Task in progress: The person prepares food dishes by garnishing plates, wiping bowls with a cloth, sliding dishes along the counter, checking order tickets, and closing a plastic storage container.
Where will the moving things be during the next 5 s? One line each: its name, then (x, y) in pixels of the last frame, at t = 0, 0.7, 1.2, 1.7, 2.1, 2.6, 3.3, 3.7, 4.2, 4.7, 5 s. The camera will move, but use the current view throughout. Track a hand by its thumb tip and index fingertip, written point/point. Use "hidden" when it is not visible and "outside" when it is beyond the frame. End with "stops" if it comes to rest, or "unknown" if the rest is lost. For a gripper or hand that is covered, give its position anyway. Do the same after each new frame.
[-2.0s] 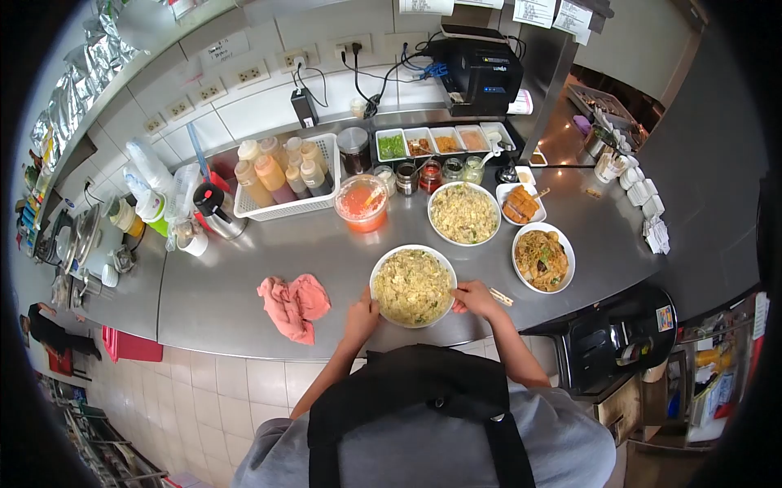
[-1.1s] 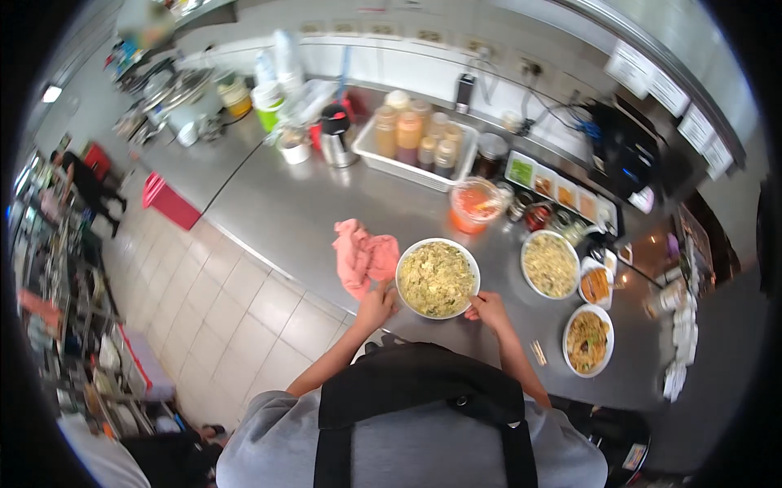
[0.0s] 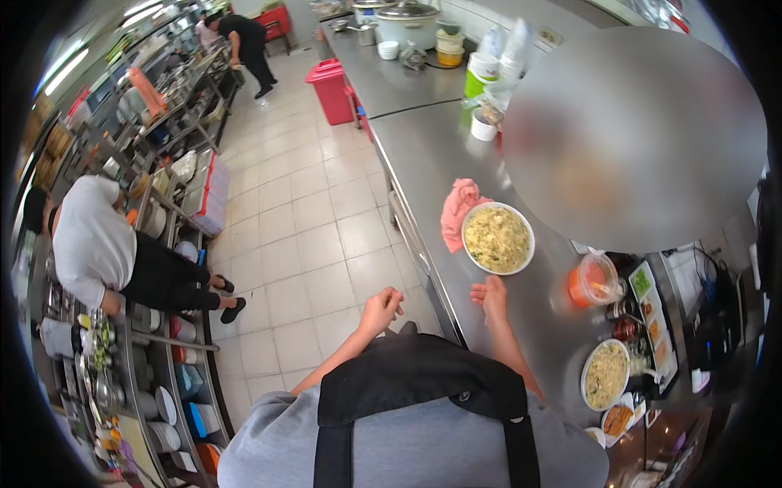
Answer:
wooden clothespin: (544, 437) (544, 437) (544, 437) (544, 437) (544, 437) (544, 437) (553, 425) (548, 417) (553, 420) (551, 418) (546, 419)
wooden clothespin: (539, 436) (539, 436) (539, 436) (539, 436) (539, 436) (539, 436) (549, 424) (545, 415) (551, 418) (548, 416) (543, 418)
left hand: (399, 295)/(400, 302) (529, 341)/(521, 346) (508, 369)/(511, 374) (508, 370)/(509, 370) (509, 372)/(509, 374) (510, 389)/(508, 392) (529, 392)/(537, 391) (534, 400)/(546, 398) (525, 412)/(534, 409) (482, 426)/(493, 422) (491, 426)/(499, 421)
right hand: (490, 278)/(487, 275) (531, 394)/(529, 388) (520, 417)/(518, 409) (514, 401)/(513, 391) (517, 404)/(514, 396) (516, 404)/(509, 400) (542, 431)/(550, 428) (550, 429)/(554, 422) (554, 464)/(554, 455) (526, 421)/(541, 413) (528, 421)/(534, 413)

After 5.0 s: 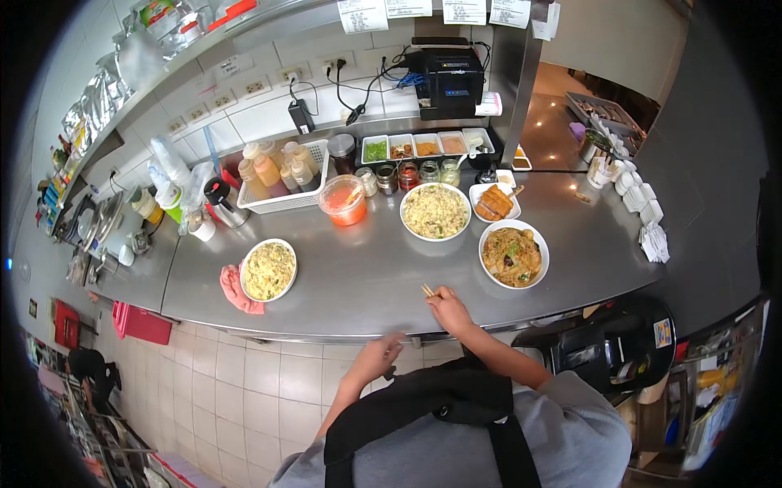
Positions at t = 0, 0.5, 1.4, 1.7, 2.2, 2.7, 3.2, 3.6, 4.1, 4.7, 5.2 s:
white bowl of stir-fried noodles: (513, 254) (513, 254) (513, 254) (513, 254) (513, 254) (513, 254) (513, 254) (513, 254) (513, 254) (517, 255) (536, 241)
square white dish of fried rolls: (494, 203) (494, 203) (494, 203) (494, 203) (494, 203) (494, 203) (494, 203) (494, 203) (512, 205) (573, 215) (567, 171)
wooden clothespin: (429, 290) (480, 288) (465, 287) (454, 285) (459, 281) (430, 291) (425, 282) (419, 285) stops
wooden clothespin: (426, 293) (482, 290) (468, 289) (458, 287) (459, 282) (437, 293) stops
wooden clothespin: (583, 196) (583, 196) (580, 204) (575, 218) (462, 278) hidden hidden hidden hidden hidden hidden
left hand: (402, 347)/(403, 337) (468, 297)/(469, 286) (461, 300)/(455, 298) (457, 297)/(450, 298) (467, 289)/(460, 284) (429, 300)/(424, 295) (431, 297)/(428, 285) (437, 313)/(436, 302) (452, 296)/(453, 286) (492, 270)/(488, 264) (515, 256)/(510, 254)
right hand: (434, 306)/(429, 298) (487, 290)/(484, 283) (583, 212)/(580, 201) (577, 217)/(580, 212) (469, 283)/(470, 274) (526, 227)/(521, 228) (523, 212)/(519, 217) (514, 213)/(510, 216) (530, 214)/(525, 218) (588, 228)/(583, 232) (581, 184)/(576, 186)

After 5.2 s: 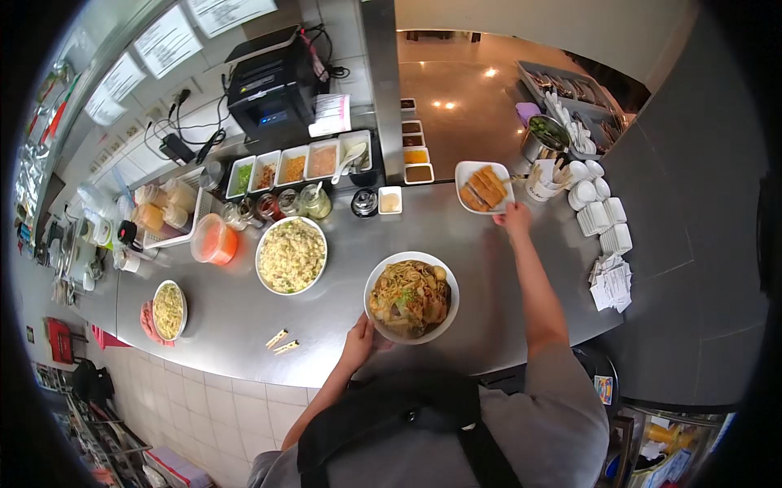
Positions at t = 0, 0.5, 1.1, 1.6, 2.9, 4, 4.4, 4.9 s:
white bowl of fried rice: (291, 255) (291, 255) (291, 255) (291, 256) (293, 253) (435, 280) (493, 258) (494, 179)
white bowl of stir-fried noodles: (412, 298) (422, 287) (441, 282) (440, 281) (493, 149) (491, 118) stops
square white dish of fried rolls: (484, 188) (454, 122) (442, 106) stops
left hand: (373, 321)/(375, 311) (379, 310)/(379, 299) (375, 301)/(375, 292) (281, 288)/(283, 282) (286, 285)/(288, 288) (400, 333)/(400, 319) (373, 337)/(381, 328) (320, 339)/(325, 330)
right hand: (510, 203)/(503, 204) (475, 133)/(469, 137) (491, 311)/(482, 310) (460, 315)/(456, 301) (494, 169)/(493, 163) (464, 330)/(455, 317) (500, 288)/(499, 276) (501, 206)/(496, 197)

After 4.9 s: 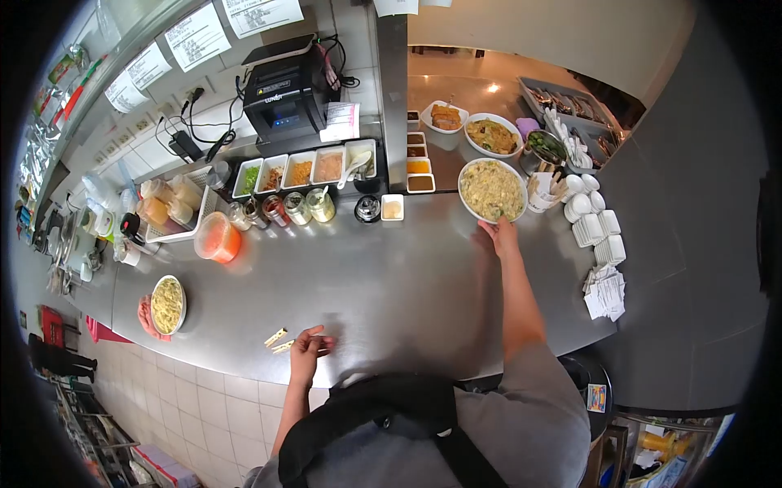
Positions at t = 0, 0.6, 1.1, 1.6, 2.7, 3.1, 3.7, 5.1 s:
white bowl of fried rice: (492, 190) (474, 163) stops
white order ticket: (197, 37) (197, 37) (197, 37) (197, 37) (197, 37) (197, 40) (223, 26) (220, 27)
white order ticket: (148, 67) (148, 67) (148, 67) (148, 67) (148, 67) (148, 67) (148, 67) (601, 290)
left hand: (319, 338)/(324, 330) (302, 326)/(307, 317) (222, 209)/(223, 202) (173, 81)/(180, 73) (275, 22)/(273, 29) (185, 55)/(204, 52) (184, 50)/(215, 46) (309, 179)/(303, 160)
right hand: (498, 217)/(494, 209) (476, 182)/(475, 185) (327, 324)/(317, 312) (305, 368)/(291, 356) (325, 360)/(311, 356) (325, 359)/(310, 355) (324, 361)/(311, 356) (613, 259)/(621, 259)

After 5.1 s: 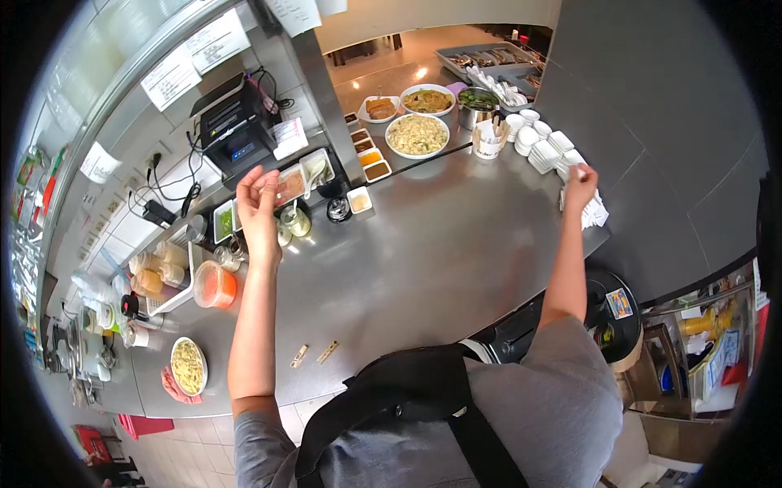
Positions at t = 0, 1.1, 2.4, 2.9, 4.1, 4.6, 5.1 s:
white bowl of fried rice: (188, 366) (188, 366) (188, 366) (189, 366) (274, 305) (279, 283) (279, 283)
wooden clothespin: (299, 355) (299, 355) (299, 355) (299, 355) hidden (300, 353) (317, 351)
wooden clothespin: (328, 351) (328, 351) (328, 351) (328, 351) (324, 358) (356, 320) (336, 336)
white order ticket: (571, 193) (574, 211) stops
left hand: (273, 178)/(264, 168) (100, 194)/(122, 191) (176, 183)/(182, 173) (208, 380)/(214, 385) (277, 336)/(279, 333) (301, 352)/(284, 339) (322, 357)/(316, 350)
right hand: (573, 166)/(581, 163) (470, 207)/(474, 194) (409, 251)/(401, 251) (377, 272)/(371, 272) (337, 363)/(322, 361) (362, 322)/(354, 311) (341, 335)/(336, 328)

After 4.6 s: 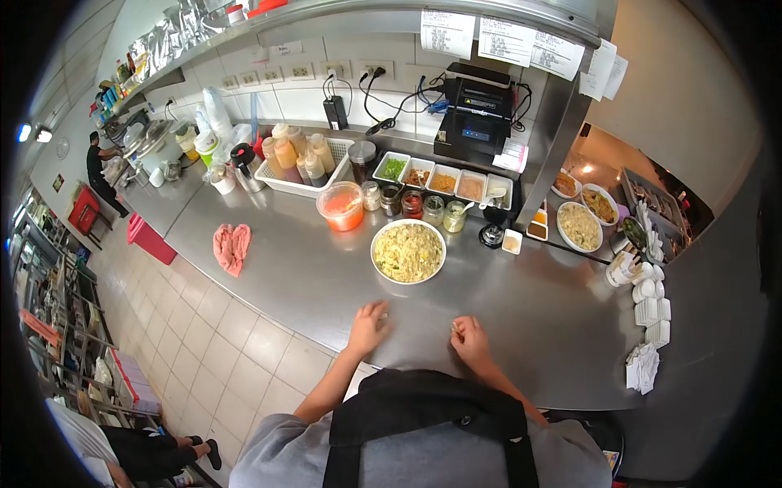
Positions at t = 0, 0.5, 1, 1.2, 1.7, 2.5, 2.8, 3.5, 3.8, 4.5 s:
pink cloth: (231, 248) (231, 248) (231, 248) (231, 248) (231, 248) (231, 248) (228, 246) (175, 206) (149, 204) (111, 254)
wooden clothespin: (384, 317) (411, 328) (423, 338) (415, 338) (380, 331) (315, 327) hidden hidden hidden hidden
wooden clothespin: (456, 328) (445, 329) (450, 329) (444, 339) (402, 337) (322, 311) hidden hidden hidden hidden
left hand: (386, 317)/(383, 296) (409, 335)/(411, 326) (421, 345)/(423, 338) (415, 344)/(414, 336) (389, 337)/(382, 326) (232, 373)/(233, 371) (205, 347)/(206, 347) (201, 375)/(206, 378) (160, 347)/(164, 349) (99, 256)/(102, 257)
right hand: (455, 332)/(457, 321) (442, 330)/(444, 322) (450, 334)/(451, 327) (441, 341)/(442, 333) (403, 337)/(400, 326) (239, 310)/(236, 294) (214, 246)/(218, 236) (167, 198)/(172, 199) (141, 194)/(141, 196) (111, 243)/(112, 242)

